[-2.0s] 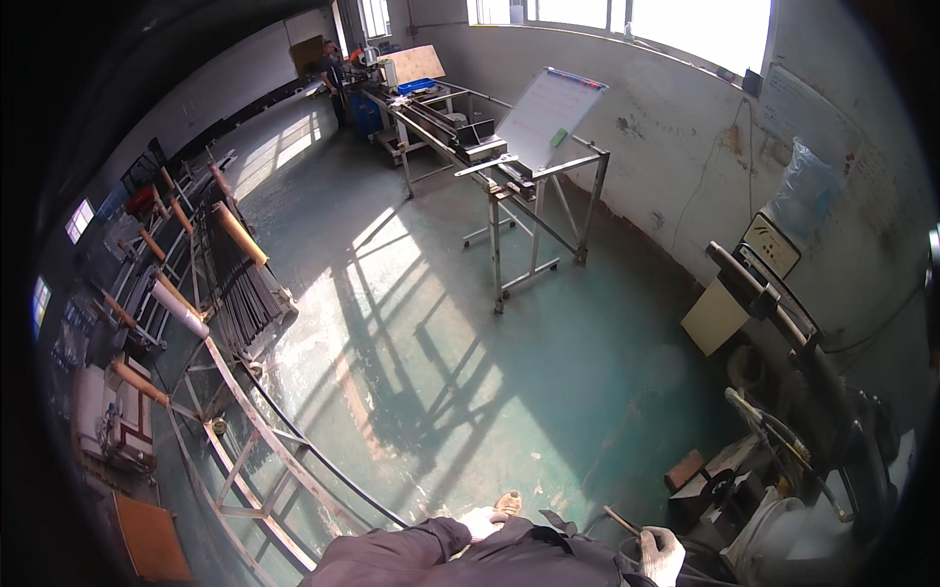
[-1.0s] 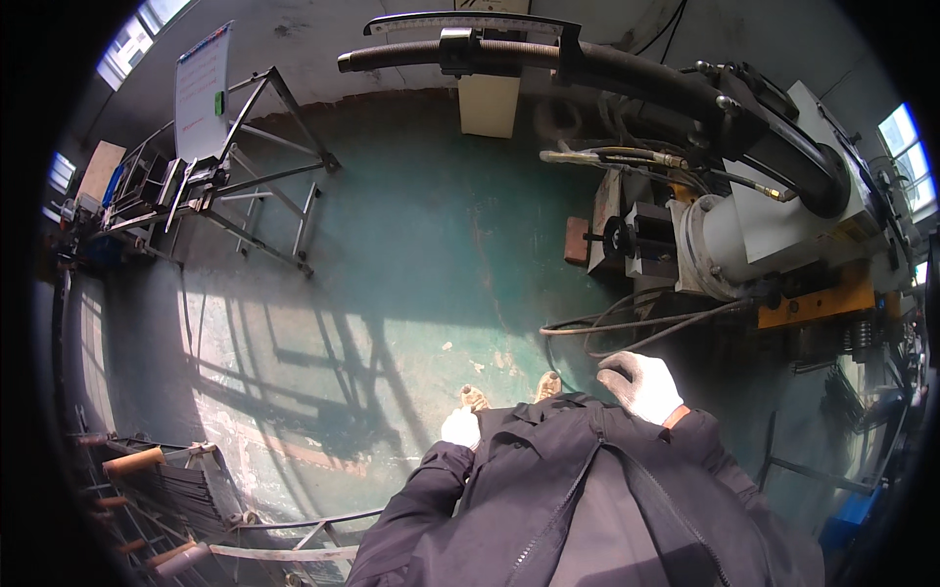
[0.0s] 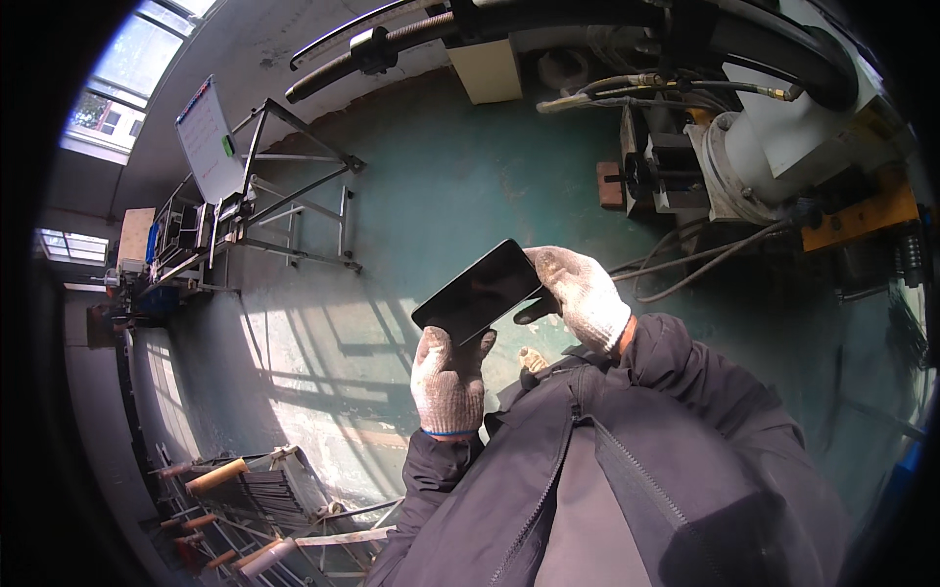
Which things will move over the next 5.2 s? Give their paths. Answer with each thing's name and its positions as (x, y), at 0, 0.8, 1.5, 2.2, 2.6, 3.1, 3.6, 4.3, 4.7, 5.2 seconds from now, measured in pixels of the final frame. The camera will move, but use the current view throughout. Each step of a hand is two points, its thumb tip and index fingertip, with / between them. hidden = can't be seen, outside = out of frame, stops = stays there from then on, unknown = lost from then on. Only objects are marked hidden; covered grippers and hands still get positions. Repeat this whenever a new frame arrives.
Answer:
black smartphone: (476, 293) (503, 262) (544, 271) hidden hidden hidden hidden hidden hidden hidden
dark steel open-ended wrench: hidden hidden hidden (821, 6) (821, 6) (821, 6) (821, 6) (815, 1) (841, 40) (867, 93)
left hand: (424, 330)/(446, 307) (456, 270)/(518, 250) (493, 269)/(562, 262) (517, 349)/(514, 352) (604, 330)/(598, 332) (599, 322)/(594, 322) (593, 324)/(590, 322) (536, 330)/(532, 325) (490, 371)/(489, 366) (377, 283)/(378, 281)
right hand: (540, 263)/(516, 260) (515, 298)/(536, 210) (571, 218)/(560, 196) (628, 261)/(627, 248) (652, 280)/(647, 269) (686, 278)/(676, 273) (673, 266)/(664, 261) outside outside/(799, 3) unknown

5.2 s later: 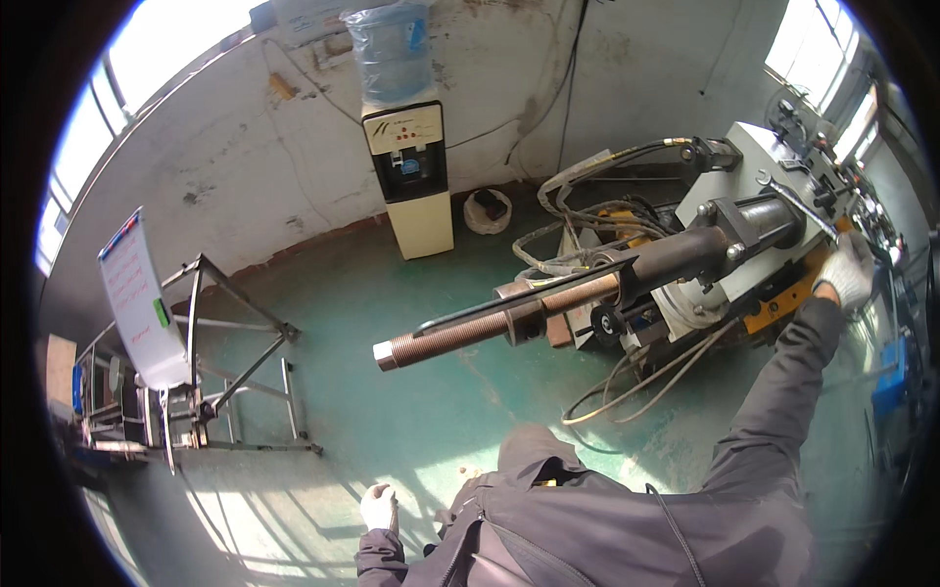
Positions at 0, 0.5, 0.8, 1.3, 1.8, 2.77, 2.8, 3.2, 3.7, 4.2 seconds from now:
dark steel open-ended wrench: (801, 208) (664, 382) (545, 390) (416, 282) (487, 203) (594, 154) (596, 156) (604, 200) (611, 255) (611, 264)
left hand: (391, 488)/(389, 484) (367, 357)/(372, 359) (384, 306)/(388, 315) (417, 251)/(420, 260) (480, 177)/(482, 192) (542, 138)/(539, 145) (542, 135)/(538, 143) (560, 148)/(555, 154) (600, 140)/(599, 144) (592, 149)/(590, 152)
right hand: (845, 234)/(849, 234) (669, 419)/(680, 425) (544, 418)/(554, 419) (414, 310)/(424, 308) (477, 212)/(482, 216) (582, 152)/(585, 158) (584, 153)/(588, 160) (607, 195)/(608, 203) (602, 254)/(596, 263) (598, 264)/(594, 272)

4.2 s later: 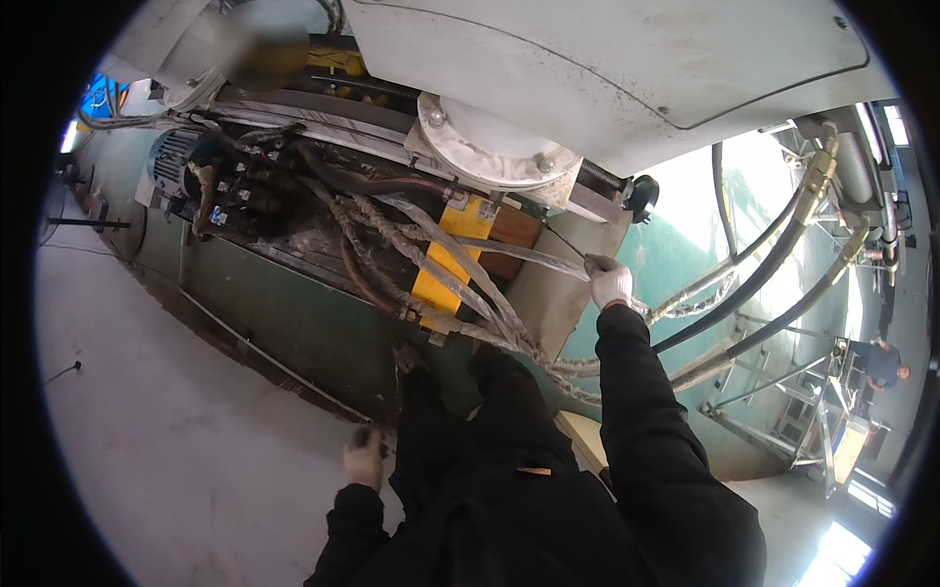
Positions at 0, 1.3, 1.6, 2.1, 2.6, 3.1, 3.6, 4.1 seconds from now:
dark steel open-ended wrench: (571, 245) (577, 245) (577, 244) (579, 241) (572, 231) (572, 228) stops
left hand: (380, 436)/(377, 433) (388, 411)/(393, 412) (385, 410)/(389, 410) (384, 409)/(388, 410) (384, 402)/(387, 402) (382, 401)/(385, 400) stops
right hand: (586, 260)/(588, 257) (595, 259)/(594, 253) (597, 259)/(595, 253) (600, 257)/(599, 249) (588, 238)/(591, 234) (588, 235)/(591, 230) (584, 229)/(587, 222) (604, 202)/(591, 212)

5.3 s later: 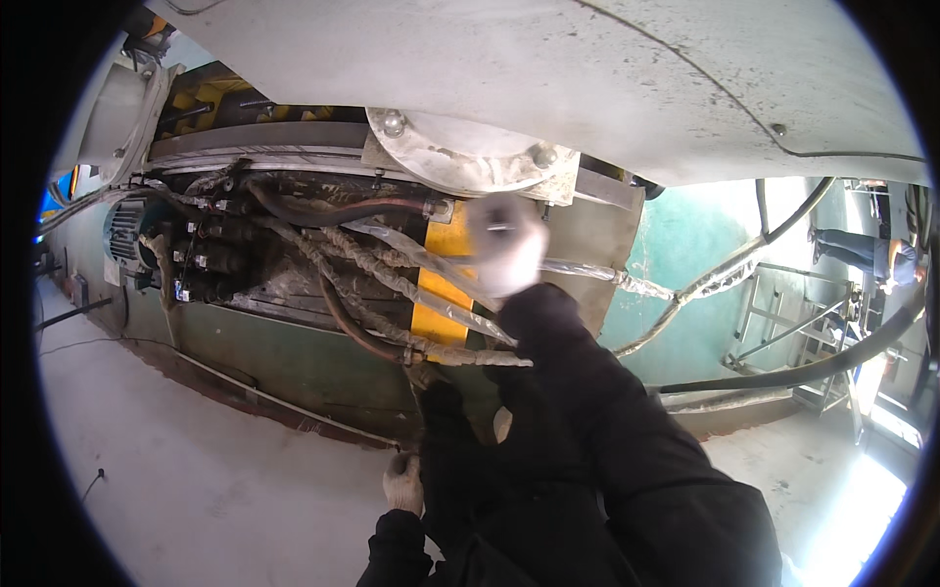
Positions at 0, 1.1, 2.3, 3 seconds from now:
dark steel open-ended wrench: (499, 227) (587, 227) (506, 237) (604, 238)
right hand: (485, 217)/(489, 214) (646, 219)/(643, 202) (446, 252)/(449, 245) (655, 235)/(662, 237)

